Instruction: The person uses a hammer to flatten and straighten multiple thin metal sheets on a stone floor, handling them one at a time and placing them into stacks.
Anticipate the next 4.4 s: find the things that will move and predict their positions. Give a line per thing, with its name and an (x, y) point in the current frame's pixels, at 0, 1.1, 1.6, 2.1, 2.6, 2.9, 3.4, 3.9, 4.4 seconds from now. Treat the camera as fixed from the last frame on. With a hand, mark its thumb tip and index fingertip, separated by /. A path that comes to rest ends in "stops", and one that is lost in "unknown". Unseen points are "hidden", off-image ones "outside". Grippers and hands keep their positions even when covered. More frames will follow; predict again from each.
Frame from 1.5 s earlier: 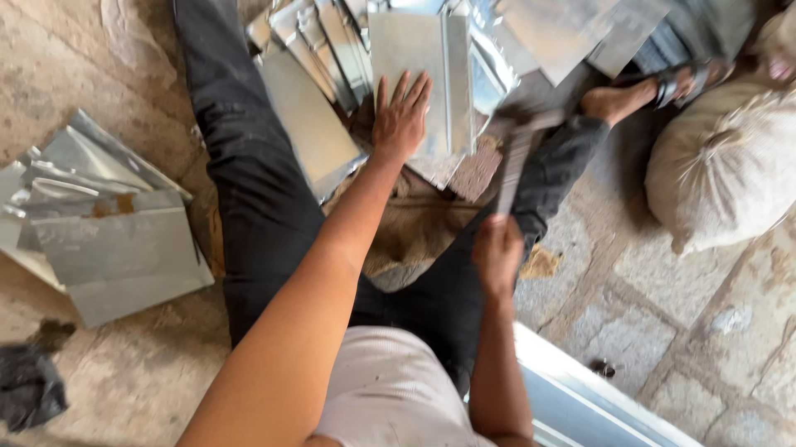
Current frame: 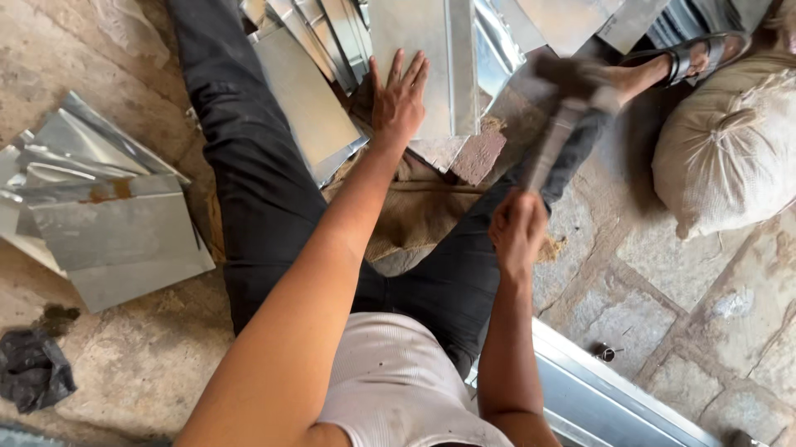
hammer: (551, 139) (535, 184) (503, 203) (466, 183) (453, 165) (458, 186) (480, 201) (490, 183) (492, 191)
thin metal sheet with folded edge: (423, 65) (420, 67) (421, 75) (419, 67) (416, 71) (411, 68) (424, 72) (412, 69) (420, 81)
left hand: (408, 99)/(427, 65) (405, 99)/(424, 65) (410, 113)/(422, 74) (404, 114)/(418, 74) (401, 112)/(415, 72) (405, 102)/(413, 68) (453, 155)/(432, 97) (446, 133)/(446, 122) (456, 152)/(464, 141)
right hand: (526, 200)/(506, 213) (503, 223)/(484, 228) (486, 231)/(474, 235) (468, 218)/(463, 223) (456, 195)/(455, 203) (462, 217)/(446, 233) (477, 209)/(460, 223) (468, 205)/(460, 220) (472, 211)/(464, 224)

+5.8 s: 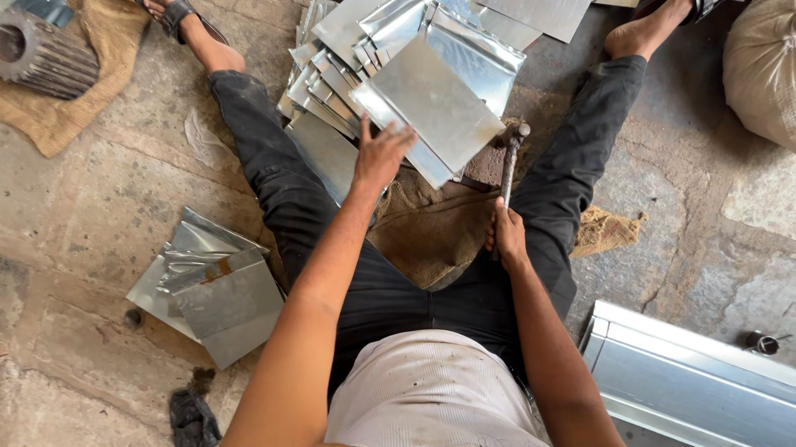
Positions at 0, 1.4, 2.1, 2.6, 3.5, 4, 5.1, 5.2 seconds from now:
hammer: (509, 174) (586, 195) (620, 142) (475, 159) (619, 155) (562, 84) (472, 120) (519, 107)
thin metal sheet with folded edge: (427, 109) (436, 74) (432, 79) stops
left hand: (396, 140)/(417, 134) (402, 85)/(394, 89) (396, 87)/(392, 91) (397, 85)/(393, 88) (399, 83)/(397, 86) (400, 85)/(399, 88) (395, 92)/(396, 93) (394, 85)/(395, 88)
right hand: (499, 197)/(494, 217) (537, 234)/(512, 215) (576, 166)/(552, 179) (482, 200)/(486, 216) (538, 194)/(511, 181) (524, 165)/(505, 173) (483, 177)/(480, 197) (496, 181)/(485, 190)

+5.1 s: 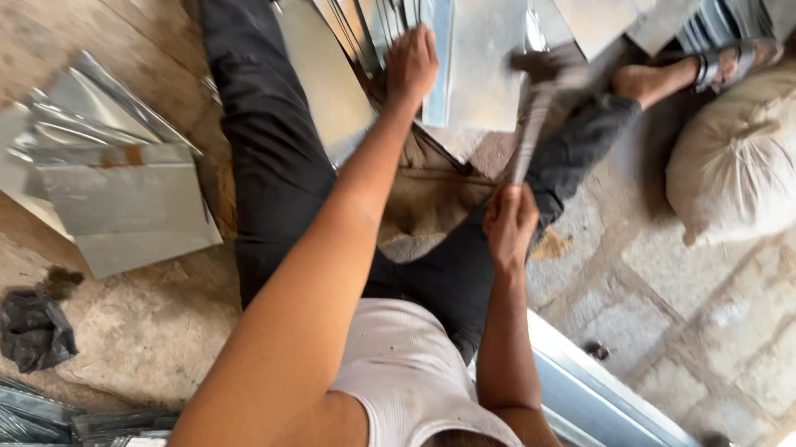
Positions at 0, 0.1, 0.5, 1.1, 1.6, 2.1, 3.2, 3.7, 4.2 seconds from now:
hammer: (530, 128) (600, 149) (510, 140) (539, 150) (510, 170) (472, 171) (509, 203) (515, 198) (487, 186)
thin metal sheet with folded edge: (474, 56) (476, 54) (479, 55) (477, 56) (472, 63) (472, 57) (504, 44) (442, 82) (444, 70)
left hand: (431, 38)/(429, 40) (434, 30)/(430, 33) (436, 33)/(433, 38) (441, 39)/(430, 30) (433, 42)/(425, 41) (431, 41)/(423, 42) (486, 72)/(516, 46) (431, 124)/(463, 96) (459, 97)/(470, 66)
right hand: (514, 189)/(498, 204) (544, 206)/(519, 205) (506, 190)/(494, 205) (515, 208)/(494, 215) (489, 217)/(476, 223) (469, 209)/(465, 211) (503, 222)/(480, 233) (500, 221)/(482, 233) (473, 206)/(469, 213)

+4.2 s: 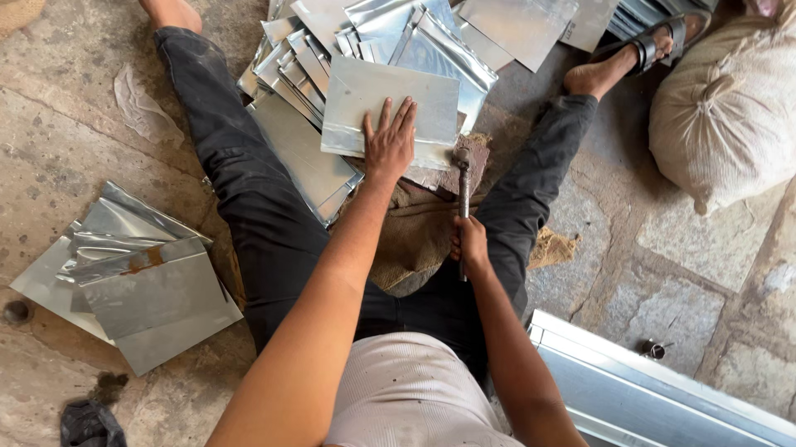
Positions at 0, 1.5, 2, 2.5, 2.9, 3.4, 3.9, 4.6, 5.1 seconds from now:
hammer: (464, 196) (524, 154) (537, 156) (564, 164) (494, 146) (483, 174) (489, 195) (485, 195) (445, 192)
thin metal sheet with folded edge: (391, 112) (386, 115) (388, 117) (385, 115) (384, 107) (388, 114) (398, 124) (419, 96) (416, 94)
left hand: (411, 129)/(412, 102) (408, 126)/(399, 96) (409, 128)/(400, 98) (410, 126)/(398, 96) (408, 127)/(396, 98) (412, 124)/(400, 95) (369, 110)/(345, 84) (377, 122)/(345, 118) (380, 115)/(360, 98)
right hand: (457, 217)/(457, 225) (506, 204)/(486, 223) (511, 201)/(490, 214) (540, 212)/(514, 218) (489, 192)/(476, 215) (474, 192)/(468, 213) (479, 219)/(479, 240) (483, 219)/(471, 239) (444, 216)/(445, 228)

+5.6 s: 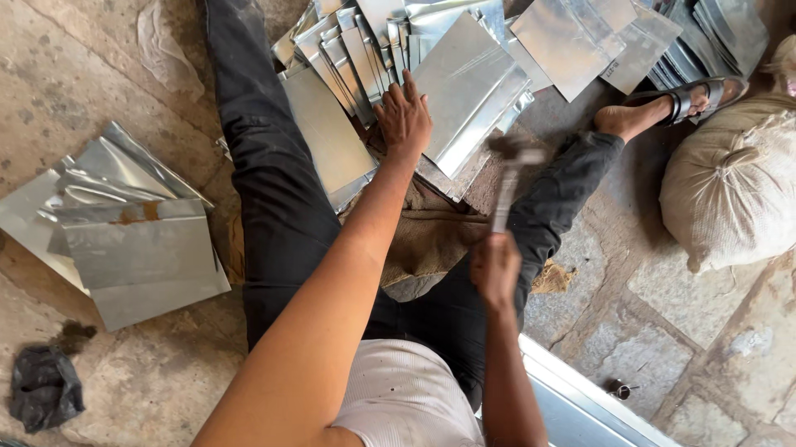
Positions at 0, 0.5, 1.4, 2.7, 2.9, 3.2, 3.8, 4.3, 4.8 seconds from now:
hammer: (505, 192) (511, 191) (627, 178) (465, 185) (531, 174) (469, 170) (468, 196) (482, 212) (488, 216)
thin metal sheet with folded edge: (463, 94) (468, 99) (463, 90) (466, 93) (465, 99) (455, 92) (449, 89) (385, 107) outside
left hand: (424, 97)/(403, 71) (427, 96)/(409, 68) (426, 92)/(412, 62) (426, 94)/(412, 60) (426, 97)/(410, 66) (421, 91)/(404, 56) (413, 97)/(398, 62) (341, 123)/(333, 128) (464, 87)/(453, 53)
right hand: (501, 235)/(486, 242) (510, 236)/(495, 233) (575, 232)/(547, 238) (473, 221)/(474, 230) (508, 225)/(492, 232) (470, 205)/(468, 212) (469, 233)/(460, 248) (463, 235)/(463, 248) (470, 242)/(466, 252)

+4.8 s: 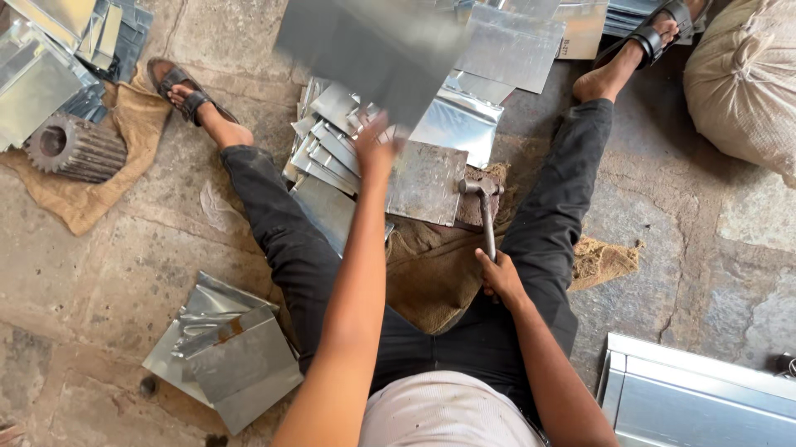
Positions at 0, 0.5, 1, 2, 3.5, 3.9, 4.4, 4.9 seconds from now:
hammer: (486, 221) (500, 216) (490, 205) (477, 213) (484, 213) (494, 210) (497, 219) (488, 214)
thin metal sheet with folded edge: (325, 211) (325, 211) (325, 211) (325, 211) (288, 237) (273, 263) (168, 321) (356, 154)
left hand: (402, 132)/(385, 113) (297, 237)/(296, 227) (297, 393)/(271, 391) (290, 233)/(286, 236) (305, 281)/(294, 267) (258, 306)/(253, 299) (171, 338)/(170, 335) (343, 189)/(341, 184)
right hand: (478, 250)/(482, 261) (484, 250)/(495, 251) (480, 238)/(486, 234) (458, 248)/(473, 240) (465, 246)/(481, 240) (473, 245)/(488, 241) (474, 257)/(492, 251) (469, 249)/(485, 244)

